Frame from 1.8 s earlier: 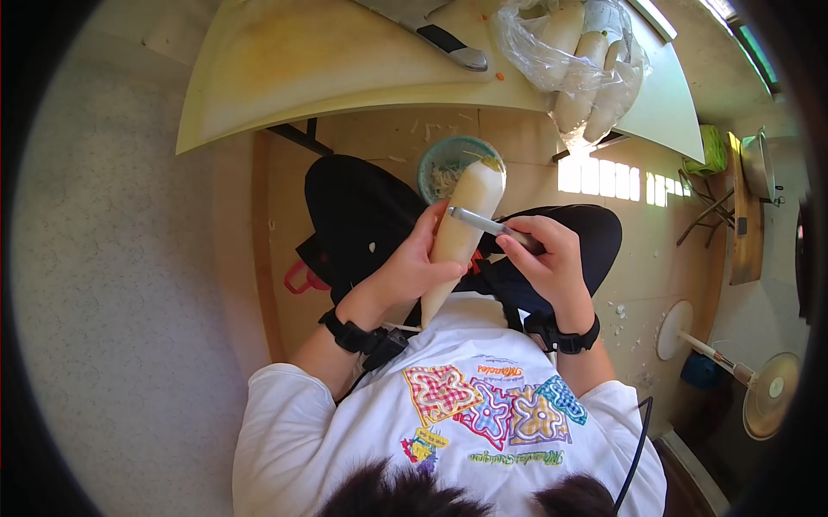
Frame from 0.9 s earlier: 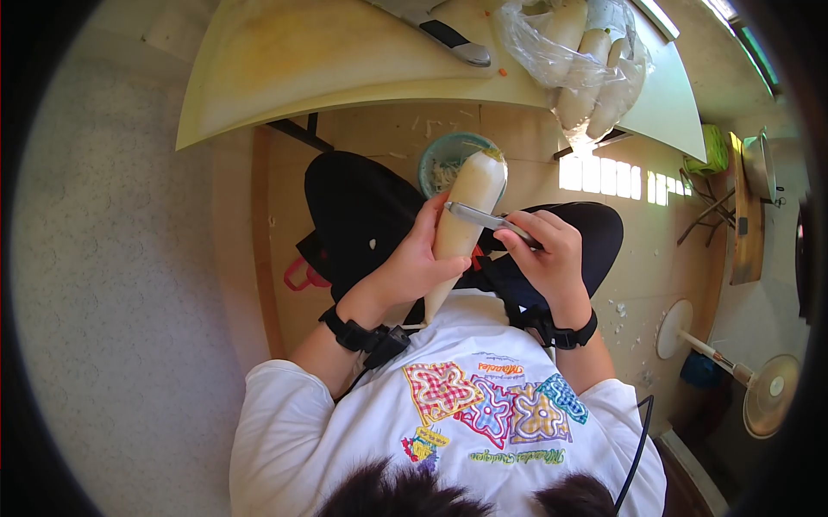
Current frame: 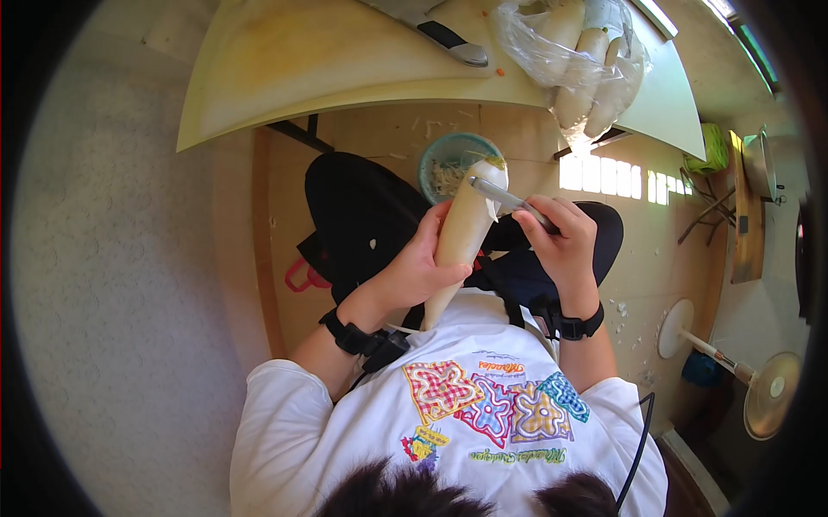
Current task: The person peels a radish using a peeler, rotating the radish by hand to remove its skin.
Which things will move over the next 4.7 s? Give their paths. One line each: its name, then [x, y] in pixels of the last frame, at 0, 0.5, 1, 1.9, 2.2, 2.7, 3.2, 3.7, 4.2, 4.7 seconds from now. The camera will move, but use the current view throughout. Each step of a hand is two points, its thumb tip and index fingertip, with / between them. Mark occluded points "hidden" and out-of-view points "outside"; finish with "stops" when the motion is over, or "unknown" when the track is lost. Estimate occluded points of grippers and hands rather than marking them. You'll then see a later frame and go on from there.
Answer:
metal peeler with dark handle: [514, 203] [547, 174] [527, 201] [501, 227] [485, 233] [497, 217] [504, 206] [548, 182] [497, 247] [491, 244]
left hand: [469, 268]/[459, 202] [471, 278]/[467, 214] [473, 271]/[463, 206] [468, 274]/[460, 212] [464, 272]/[457, 212] [466, 276]/[458, 209] [469, 277]/[463, 213] [473, 284]/[466, 220] [470, 271]/[463, 217] [468, 269]/[465, 217]
right hand: [517, 214]/[529, 204] [545, 185]/[552, 184] [506, 225]/[529, 198] [508, 233]/[511, 225] [495, 239]/[501, 228] [503, 226]/[510, 217] [513, 214]/[521, 207] [554, 195]/[547, 195] [508, 251]/[512, 241] [499, 250]/[505, 240]

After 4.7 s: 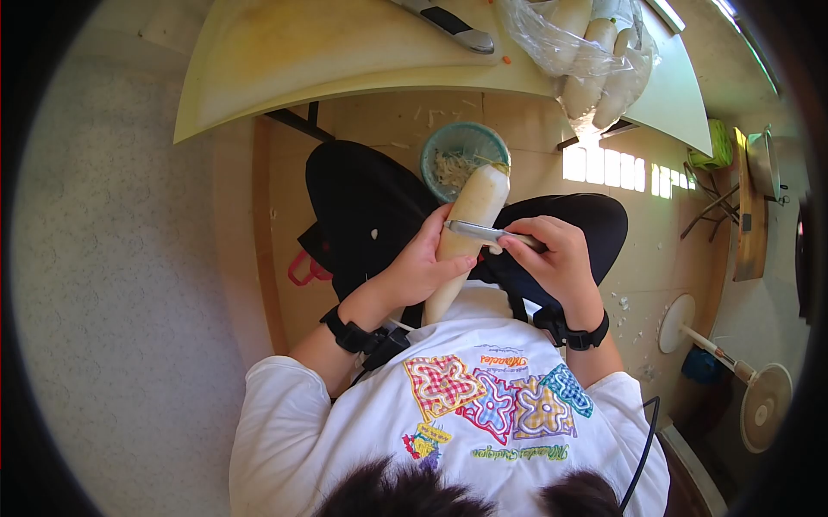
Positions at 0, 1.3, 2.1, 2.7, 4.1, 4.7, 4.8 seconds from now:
white daikon radish: [466, 237] [466, 238] [457, 229] [444, 214] [460, 222] stops
metal peeler with dark handle: [497, 235] [572, 171] [532, 189] [537, 170] [505, 205] [524, 190] [525, 188]
left hand: [472, 261]/[470, 207] [477, 264]/[471, 209] [471, 253]/[461, 197] [458, 236]/[437, 176] [474, 253]/[450, 186] [471, 257]/[456, 192] [469, 257]/[454, 192]
right hand: [505, 241]/[511, 231] [569, 185]/[562, 188] [505, 224]/[518, 203] [525, 193]/[542, 158] [513, 215]/[519, 204] [533, 200]/[535, 192] [536, 194]/[539, 186]

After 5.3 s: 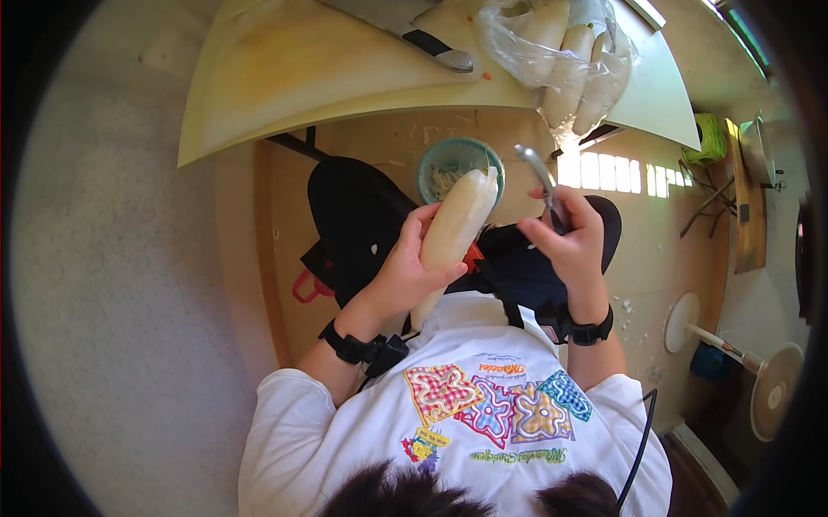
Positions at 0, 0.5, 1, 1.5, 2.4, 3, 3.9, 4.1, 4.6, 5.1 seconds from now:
metal peeler with dark handle: [547, 186] [499, 193] [532, 180] [473, 235] [471, 228] [526, 176] [550, 160] [518, 201] [474, 241] [485, 222]
left hand: [464, 268]/[445, 206] [469, 270]/[452, 209] [459, 256]/[446, 205] [452, 249]/[437, 200] [453, 249]/[434, 203] [464, 270]/[453, 213] [463, 269]/[449, 213] [458, 261]/[442, 205] stops
right hand: [517, 223]/[534, 199] [496, 212]/[509, 207] [532, 197]/[528, 194] [483, 248]/[486, 234] [477, 240]/[485, 226] [525, 193]/[528, 190] [523, 185]/[542, 150] [516, 219]/[518, 199] [482, 254]/[487, 239] [494, 234]/[499, 221]

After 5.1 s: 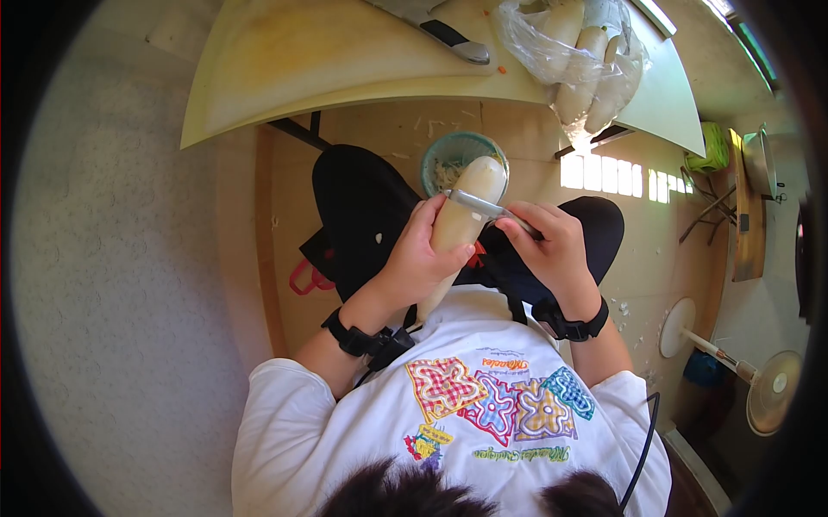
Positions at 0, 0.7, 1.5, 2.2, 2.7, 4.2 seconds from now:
white daikon radish: [458, 230] [465, 244] [472, 242] [452, 227] [451, 224] [470, 240]
metal peeler with dark handle: [497, 212] [535, 170] [555, 160] [488, 233] [487, 227] [579, 154]
left hand: [466, 247]/[449, 198] [475, 263]/[465, 211] [483, 266]/[476, 212] [468, 253]/[451, 194] [469, 252]/[444, 192] [464, 254]/[468, 202]
right hand: [506, 224]/[511, 212] [537, 184]/[543, 180] [531, 183]/[538, 165] [499, 243]/[504, 232] [494, 239]/[499, 227] [547, 180]/[550, 177]

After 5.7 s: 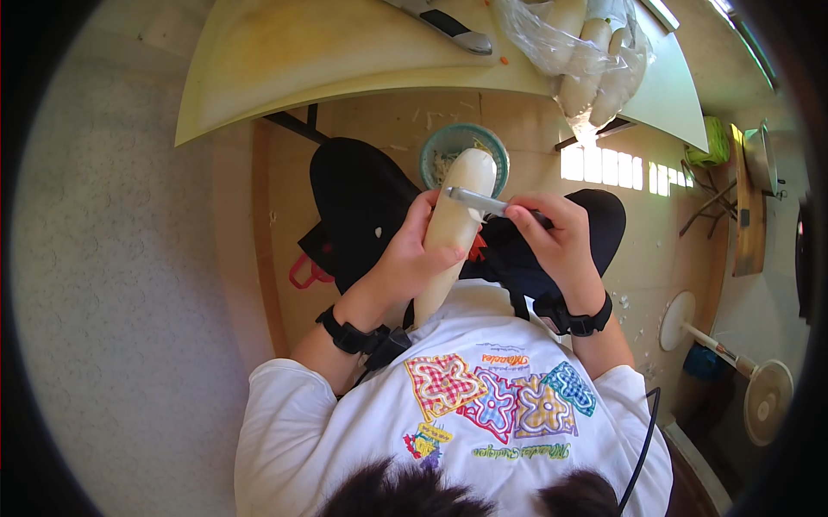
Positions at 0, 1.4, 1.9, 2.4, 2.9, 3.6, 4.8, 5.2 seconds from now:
metal peeler with dark handle: [501, 208] [479, 240] [476, 232] [472, 231] [474, 234] [475, 229] [547, 134] [543, 162]
left hand: [461, 245]/[452, 190] [461, 250]/[445, 182] [458, 251]/[442, 182] [454, 251]/[435, 181] [463, 256]/[438, 180] [449, 238]/[441, 180] [457, 256]/[451, 198] [462, 246]/[453, 193]
right hand: [508, 215]/[510, 208] [490, 254]/[495, 236] [486, 245]/[494, 228] [480, 245]/[490, 228] [481, 248]/[490, 229] [484, 242]/[494, 223] [543, 154]/[549, 156] [509, 207]/[529, 159]

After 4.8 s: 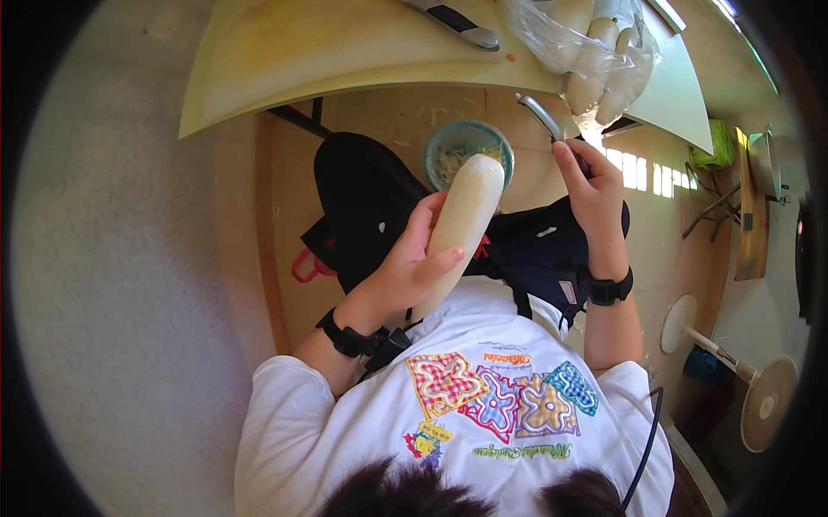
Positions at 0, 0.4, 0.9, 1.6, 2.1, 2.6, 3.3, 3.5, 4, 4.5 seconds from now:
white daikon radish: [459, 230] [462, 226] [460, 228] [448, 223] [441, 214] [446, 211] stops
metal peeler with dark handle: [555, 131] [552, 158] [509, 175] [582, 153] [531, 151] [497, 210] [478, 226] [479, 225] [478, 219] [478, 215]
left hand: [463, 251]/[458, 193] [469, 242]/[460, 188] [472, 244]/[460, 186] [444, 229]/[449, 185] [441, 219]/[441, 177] [462, 223]/[449, 175] [467, 232]/[451, 179] [468, 230]/[453, 178] [459, 224]/[449, 181] [458, 222]/[449, 185]
right hand: [551, 151]/[556, 153] [517, 202]/[537, 156] [483, 214]/[497, 167] [543, 178]/[546, 168] [524, 174]/[536, 146] [506, 220]/[508, 209] [485, 237]/[495, 224] [486, 236]/[495, 221] [484, 231]/[495, 215] [487, 226]/[496, 211]

